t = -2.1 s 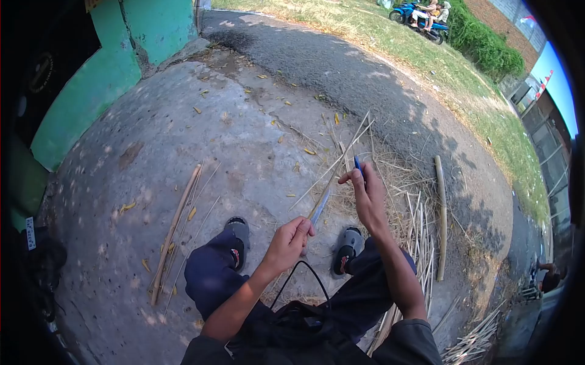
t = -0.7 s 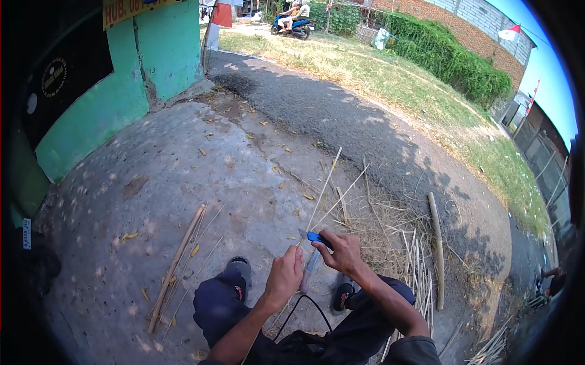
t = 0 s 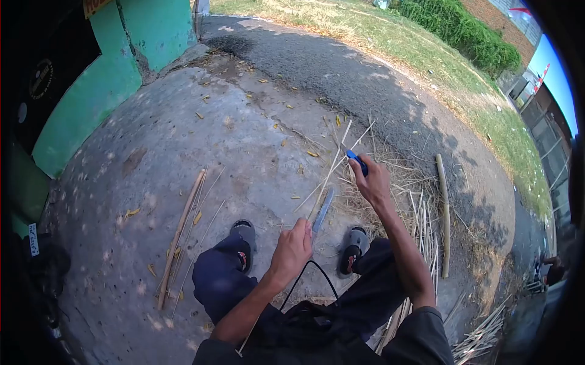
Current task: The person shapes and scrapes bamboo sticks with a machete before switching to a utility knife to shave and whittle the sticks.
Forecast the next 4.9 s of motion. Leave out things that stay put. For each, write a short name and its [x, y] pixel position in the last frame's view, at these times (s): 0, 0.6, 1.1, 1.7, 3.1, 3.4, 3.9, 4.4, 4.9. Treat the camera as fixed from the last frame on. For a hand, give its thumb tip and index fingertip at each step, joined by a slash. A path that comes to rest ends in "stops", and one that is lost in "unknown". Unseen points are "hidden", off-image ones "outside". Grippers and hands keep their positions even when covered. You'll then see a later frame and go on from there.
thin bamboo stick: [304, 227] [308, 217] [309, 226] [316, 232] [310, 203] [313, 195] [316, 194] [316, 211] [321, 234]
blue utility knife: [356, 160] [333, 202] [340, 195] [381, 158] [370, 165] [325, 205] [335, 185] [349, 176] [395, 142]
left hand: [310, 226]/[306, 231] [311, 218]/[311, 233] [313, 223]/[313, 238] [317, 224]/[318, 239] [305, 217]/[310, 213] [305, 215]/[314, 217] [303, 223]/[305, 231] [294, 256]/[293, 258] [290, 283]/[287, 284]
right hand: [350, 162]/[357, 165] [327, 207]/[335, 203] [335, 199]/[340, 195] [382, 160]/[376, 168] [369, 170]/[363, 172] [324, 211]/[330, 206] [332, 189]/[340, 189] [351, 178]/[356, 178] [398, 143]/[382, 154]

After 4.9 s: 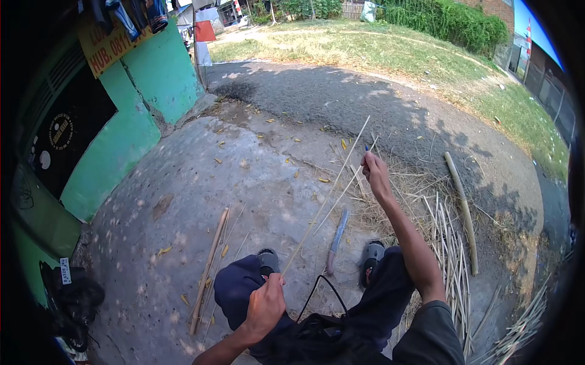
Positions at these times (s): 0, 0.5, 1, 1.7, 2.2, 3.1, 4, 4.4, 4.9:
thin bamboo stick: [303, 239] [317, 224] [319, 226] [303, 223] [301, 225] [291, 242] [294, 230] stops
blue utility knife: [367, 151] [367, 170] [359, 173] [316, 211] [322, 198] [390, 183] [315, 213] [311, 217] [307, 214]
left hand: [281, 281]/[278, 282] [289, 279]/[288, 280] [291, 259]/[283, 251] [309, 222]/[314, 235] [303, 227]/[304, 233] [295, 240]/[296, 247] [299, 227]/[303, 240] [296, 226]/[298, 240] [291, 226]/[295, 240]
right hand: [369, 152]/[360, 165] [351, 170]/[348, 171] [339, 177]/[340, 175] [314, 216]/[321, 212] [317, 207]/[325, 206] [388, 176]/[393, 189] [312, 221]/[320, 217] [309, 224]/[317, 218] [305, 219]/[312, 214]

